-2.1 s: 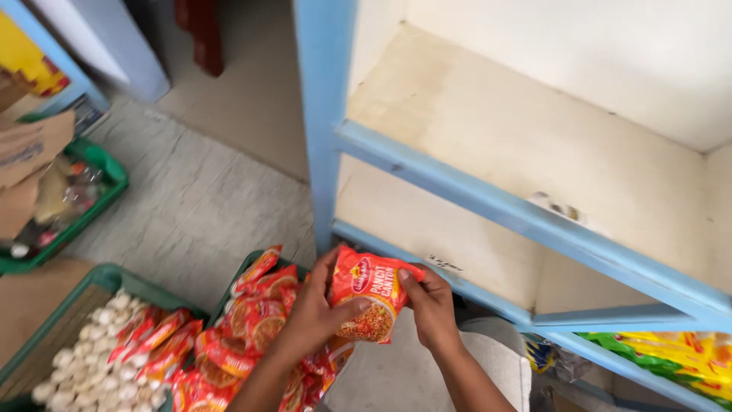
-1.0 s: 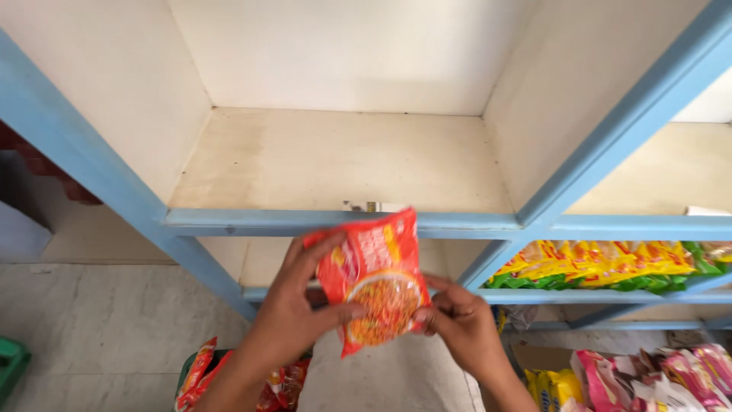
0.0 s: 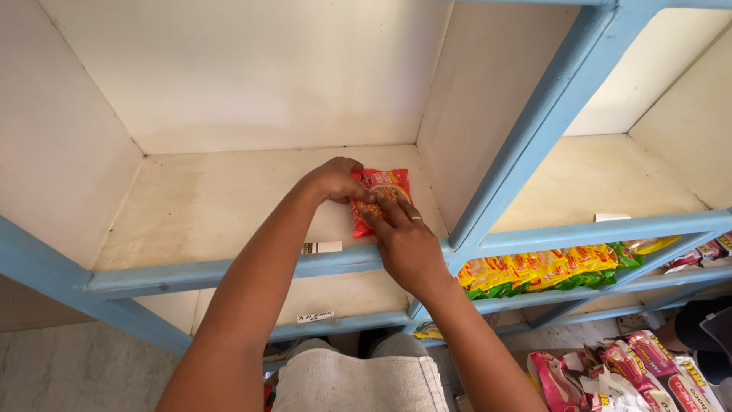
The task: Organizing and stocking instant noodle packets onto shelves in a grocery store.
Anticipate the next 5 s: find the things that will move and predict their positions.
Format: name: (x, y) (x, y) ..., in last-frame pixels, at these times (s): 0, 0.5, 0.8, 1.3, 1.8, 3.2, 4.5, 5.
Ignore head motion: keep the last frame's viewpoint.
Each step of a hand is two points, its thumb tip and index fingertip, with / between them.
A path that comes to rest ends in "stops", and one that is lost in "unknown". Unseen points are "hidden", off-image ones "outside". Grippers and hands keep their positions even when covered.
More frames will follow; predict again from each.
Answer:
red Pancit Canton noodle packet: (382, 199) (379, 194) (383, 181) (388, 168) (392, 166) (400, 162) (405, 164) (419, 155)
left hand: (370, 200)/(362, 173) (379, 244)/(385, 203) (381, 204)/(382, 191) (383, 187)/(385, 173) (374, 181)/(373, 178) (373, 184)/(374, 176) (368, 173)/(388, 146) (320, 169)/(343, 158)
right hand: (381, 238)/(364, 208) (390, 236)/(375, 213) (396, 230)/(392, 195) (401, 213)/(399, 179) (401, 208)/(399, 174) (390, 204)/(396, 174) (385, 190)/(383, 186) (393, 197)/(395, 189)

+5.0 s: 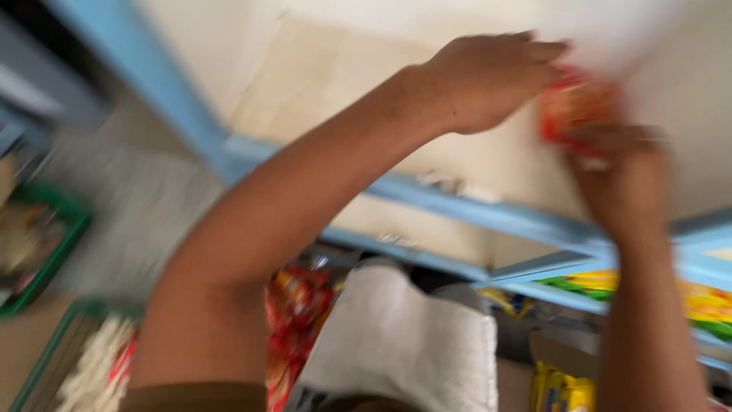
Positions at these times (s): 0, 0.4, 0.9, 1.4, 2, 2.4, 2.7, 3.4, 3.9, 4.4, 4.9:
red Pancit Canton noodle packet: (579, 111) hidden hidden hidden hidden hidden (560, 115) stops
red Pancit Canton noodle packet: hidden (233, 381) (233, 381) (234, 372) (212, 339) (215, 317) (238, 297) (329, 293) (402, 280) (563, 177) (577, 116)
left hand: (505, 92)/(538, 86) (245, 306)/(256, 293) (241, 359)/(241, 349) (226, 359)/(223, 362) (215, 363)/(193, 336) (229, 348)/(221, 319) (250, 333)/(243, 295) (309, 342)/(306, 279) (356, 355)/(360, 260) (478, 220)/(518, 130) (514, 145)/(533, 85)
right hand: (569, 156)/(576, 146) (316, 318)/(306, 305) (276, 358)/(274, 354) (271, 375)/(277, 323) (251, 345)/(253, 332) (265, 333)/(268, 304) (291, 320)/(297, 282) (365, 335)/(378, 282) (424, 335)/(445, 275) (549, 238)/(580, 185) (586, 162)/(615, 126)

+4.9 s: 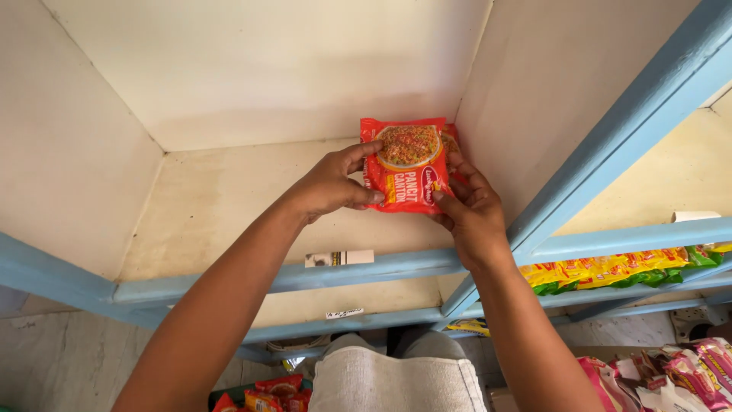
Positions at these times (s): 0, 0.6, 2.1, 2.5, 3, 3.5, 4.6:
red Pancit Canton noodle packet: (407, 165) (438, 135) (439, 135) (436, 137) (405, 167) stops
left hand: (378, 199)/(379, 146) (419, 160)/(414, 113) (434, 171)/(448, 161) (419, 195)/(445, 179) outside outside outside
right hand: (439, 193)/(451, 158) (463, 171)/(478, 153) (463, 178)/(475, 157) (460, 174)/(471, 154) (386, 327)/(388, 322) outside outside

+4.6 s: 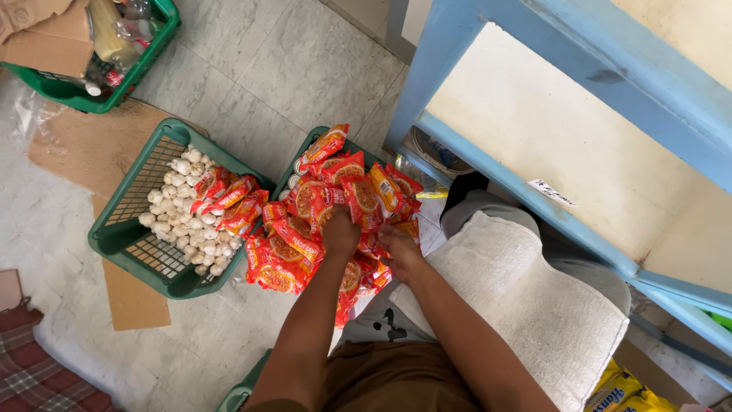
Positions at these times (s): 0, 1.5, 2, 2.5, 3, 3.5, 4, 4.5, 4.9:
red Pancit Canton noodle packet: hidden (372, 245) (423, 251) (449, 284) (474, 296) (510, 335) (649, 351) outside outside
left hand: (357, 224)/(344, 209) (350, 229)/(362, 223) (402, 235)/(411, 232) (422, 245)/(432, 253) (482, 266)/(483, 245) (551, 291)/(539, 282) (673, 339)/(698, 268) outside outside
right hand: (380, 235)/(378, 227) (399, 263)/(396, 226) (451, 241)/(449, 239) (497, 244)/(484, 246) (480, 325)/(482, 286) (515, 353)/(519, 307) (624, 379)/(625, 329) outside outside

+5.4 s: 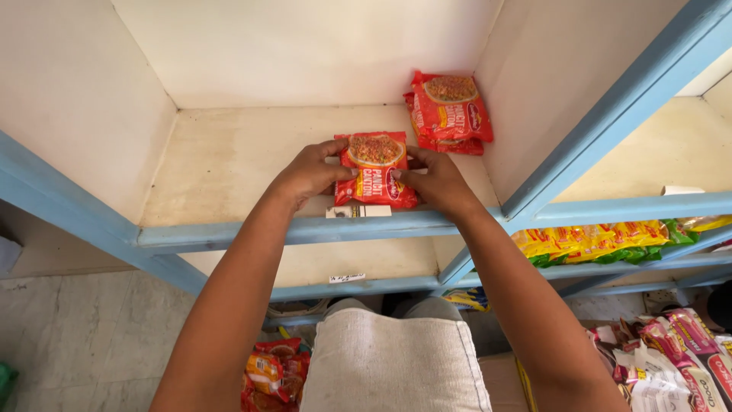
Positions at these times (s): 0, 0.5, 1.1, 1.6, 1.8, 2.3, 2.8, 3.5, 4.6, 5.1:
red Pancit Canton noodle packet: (374, 169) (369, 153) (382, 128) (383, 119) (384, 118) (384, 117) (384, 116) (385, 128) stops
left hand: (355, 171)/(354, 143) (358, 179)/(361, 145) (372, 149)/(372, 124) (366, 136)/(374, 117) (364, 136)/(376, 115) (370, 133)/(377, 113) (377, 144)/(377, 113) (292, 126)/(293, 115) outside outside
right hand: (394, 177)/(397, 151) (393, 178)/(385, 161) (406, 150)/(395, 140) (404, 162)/(392, 140) (398, 160)/(393, 138) (394, 165)/(392, 142) (392, 165)/(392, 138) (437, 141)/(436, 130) outside outside

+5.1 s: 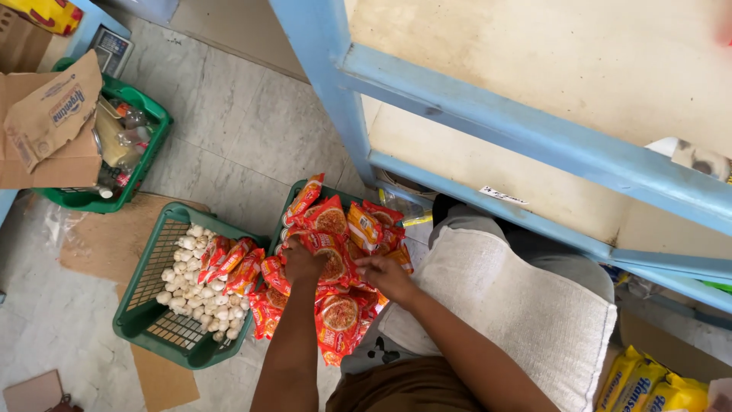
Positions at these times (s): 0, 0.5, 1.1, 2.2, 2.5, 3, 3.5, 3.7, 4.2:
red Pancit Canton noodle packet: (328, 261) (352, 257) (423, 281) (566, 332) (588, 350) outside outside outside outside
left hand: (328, 256)/(290, 243) (346, 263)/(335, 246) (409, 248)/(412, 239) (584, 323)/(576, 313) (582, 338)/(596, 330) outside outside outside outside
right hand: (360, 272)/(356, 266) (362, 283)/(358, 267) (442, 277)/(442, 256) (584, 315)/(588, 311) (598, 357)/(621, 359) outside outside outside outside

